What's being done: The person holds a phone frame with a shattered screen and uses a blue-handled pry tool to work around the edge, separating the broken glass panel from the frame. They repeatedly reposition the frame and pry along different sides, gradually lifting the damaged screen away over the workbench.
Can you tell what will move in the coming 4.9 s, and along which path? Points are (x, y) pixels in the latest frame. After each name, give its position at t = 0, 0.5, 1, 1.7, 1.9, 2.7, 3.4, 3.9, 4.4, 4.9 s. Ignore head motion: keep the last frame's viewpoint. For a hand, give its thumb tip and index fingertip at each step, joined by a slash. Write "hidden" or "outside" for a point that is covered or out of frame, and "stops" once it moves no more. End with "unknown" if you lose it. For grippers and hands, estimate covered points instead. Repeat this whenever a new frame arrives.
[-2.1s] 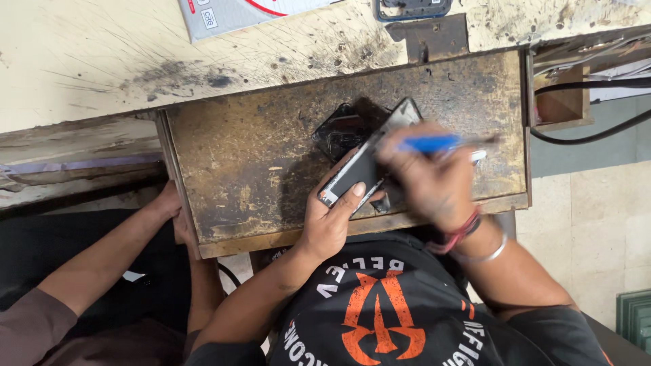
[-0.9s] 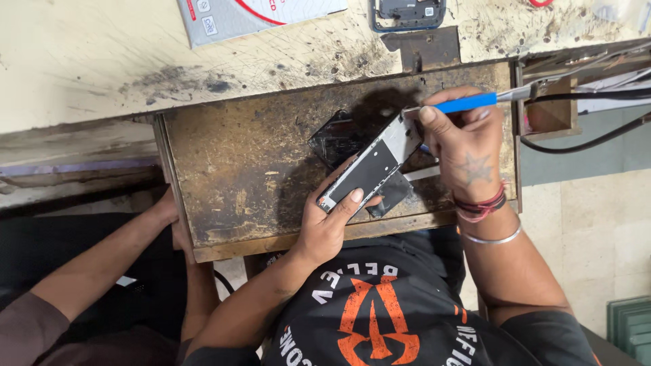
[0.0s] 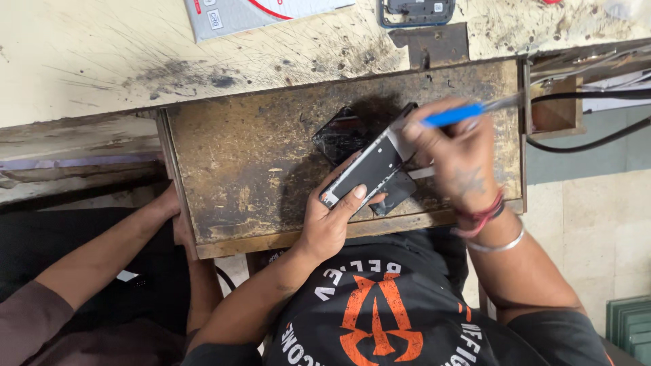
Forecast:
silver and black phone frame: (372, 163) (372, 163) (372, 164) (372, 159) (375, 154) (382, 149) stops
blue-handled pry tool: (457, 115) (439, 130) (424, 141) (453, 119) (407, 158) (397, 168) (393, 163) (387, 178) (375, 171) (379, 178)
right hand: (412, 123)/(420, 118) (401, 135)/(409, 128) (392, 139)/(402, 132) (390, 141)/(398, 136) (368, 162)/(375, 153) (356, 180)/(363, 171) (356, 175)/(361, 170) (352, 180)/(357, 171) (344, 196)/(344, 187) (343, 195)/(347, 187)

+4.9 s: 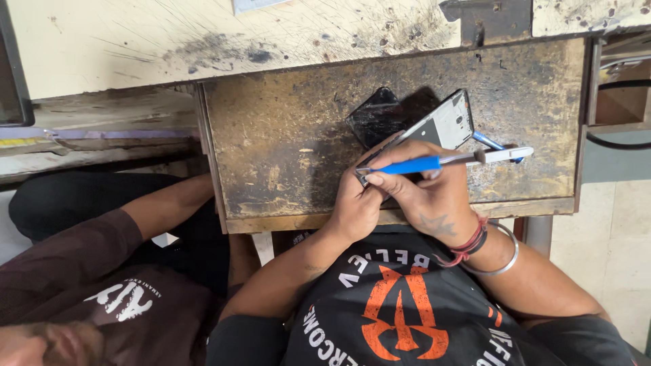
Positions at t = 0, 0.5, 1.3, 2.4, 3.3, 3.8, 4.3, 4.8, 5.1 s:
silver and black phone frame: (419, 139) (416, 142) (411, 150) (408, 152) (413, 155) (429, 166) (426, 176) (420, 190) (413, 191)
blue-handled pry tool: (415, 165) (443, 165) (487, 158) (494, 141) (517, 141) (534, 146) (520, 159) (507, 160) (502, 158)
left hand: (388, 172)/(399, 141) (393, 173)/(398, 142) (395, 172)/(401, 140) (390, 175)/(396, 141) (382, 180)/(391, 146) (414, 155)/(412, 128) (424, 147)/(431, 126) (419, 152)/(410, 156) (424, 157)/(411, 156)
right hand: (376, 180)/(380, 172) (395, 164)/(402, 160) (454, 128)/(447, 120) (466, 113)/(476, 110) (478, 149)/(473, 144) (490, 158)/(485, 157) (477, 172)/(479, 167) (467, 175)/(470, 171) (464, 176)/(462, 171)

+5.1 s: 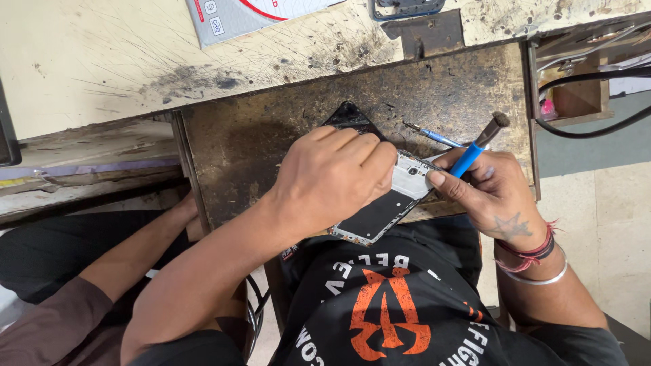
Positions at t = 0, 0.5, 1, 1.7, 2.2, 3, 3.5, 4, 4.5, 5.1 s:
silver and black phone frame: (387, 197) (381, 202) (382, 196) (385, 201) (396, 206) (387, 203) (380, 205) stops
blue-handled pry tool: (467, 160) (458, 160) (457, 158) (452, 166) (446, 169) (440, 160) (437, 163) (435, 165) (439, 166) (440, 169)
left hand: (389, 164)/(375, 165) (390, 165)/(381, 161) (346, 136)/(340, 127) (373, 167)/(364, 173) (370, 174)/(367, 178) (371, 162)/(364, 174) (377, 168)/(367, 170) (392, 192)/(382, 191) (362, 180)/(357, 180) (372, 167)/(372, 152)
right hand: (435, 179)/(434, 175) (429, 180)/(427, 176) (427, 179)/(428, 181) (422, 183)/(424, 181) (419, 187)/(421, 183) (416, 180)/(420, 179) (413, 183)/(414, 183) (413, 184)/(415, 186) stops

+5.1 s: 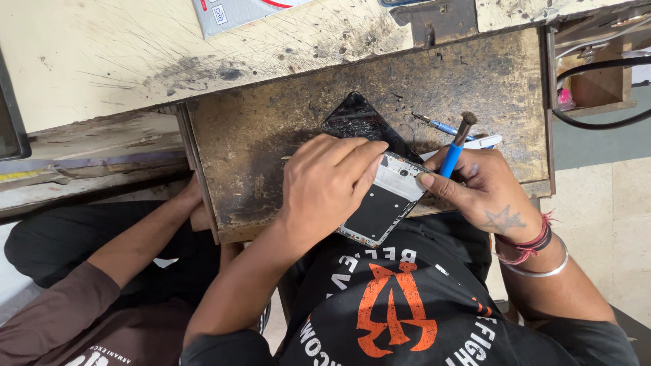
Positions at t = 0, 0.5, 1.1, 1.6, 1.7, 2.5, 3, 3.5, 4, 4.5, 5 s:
blue-handled pry tool: (451, 161) (447, 158) (450, 152) (452, 152) (454, 151) (462, 173) (449, 187) (453, 188) (447, 195) (455, 185) (440, 219)
left hand: (379, 159)/(380, 144) (375, 166)/(369, 149) (391, 169)/(376, 162) (389, 176)/(377, 177) (360, 159)/(345, 145) (353, 179)/(411, 168) (367, 192)/(407, 187) (370, 195)/(403, 180) (366, 197)/(402, 179) (365, 203)/(401, 181) (369, 204)/(401, 188)
right hand: (424, 182)/(426, 180) (423, 181)/(425, 180) (428, 175)/(427, 175) (428, 175)/(427, 174) (428, 175)/(428, 177) (418, 178)/(419, 163) (401, 176)/(407, 167) (401, 178)/(407, 171) (399, 182)/(405, 175) (406, 177)/(412, 171) (397, 197)/(401, 192)

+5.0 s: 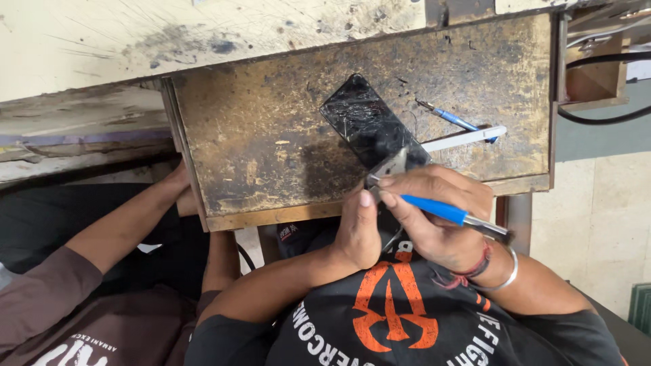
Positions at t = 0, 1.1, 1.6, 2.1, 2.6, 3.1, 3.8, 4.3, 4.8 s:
silver and black phone frame: (387, 198) (384, 201) (390, 202) (384, 205) (376, 205) (381, 206) (366, 195) (352, 185) (353, 183)
blue-handled pry tool: (439, 209) (454, 204) (431, 235) (435, 225) (448, 201) (456, 200) (436, 218) (436, 213) (435, 211)
left hand: (366, 192)/(398, 177) (360, 194)/(402, 182) (361, 194)/(401, 183) (358, 198)/(397, 181) (350, 202)/(402, 185) (353, 201)/(403, 179) (331, 194)/(383, 164) (301, 196)/(364, 150) (296, 194)/(358, 143)
right hand: (396, 186)/(400, 181) (411, 180)/(407, 174) (407, 198)/(395, 193) (401, 198)/(393, 192) (408, 186)/(412, 179) (414, 185)/(418, 179) (403, 203)/(405, 197) (399, 196)/(401, 191) (396, 197)/(397, 192)

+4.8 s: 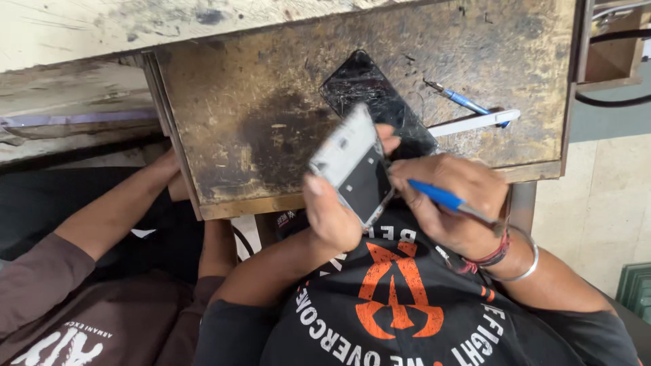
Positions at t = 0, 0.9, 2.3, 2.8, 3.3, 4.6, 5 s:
silver and black phone frame: (353, 166) (347, 164) (306, 150) (316, 151) (310, 145) (336, 158) (341, 160)
blue-handled pry tool: (438, 195) (435, 190) (444, 166) (453, 166) (475, 183) (436, 196) (436, 193)
left hand: (293, 178)/(358, 123) (287, 179)/(355, 120) (238, 185)/(326, 111) (245, 181)/(329, 111) (230, 161)/(303, 89) (278, 179)/(345, 116) (284, 183)/(350, 120)
right hand: (398, 181)/(399, 176) (394, 174)/(397, 170) (396, 177)/(398, 169) (407, 177)/(406, 169) (427, 182)/(429, 172) (394, 179)/(399, 172) (394, 173)/(398, 171)

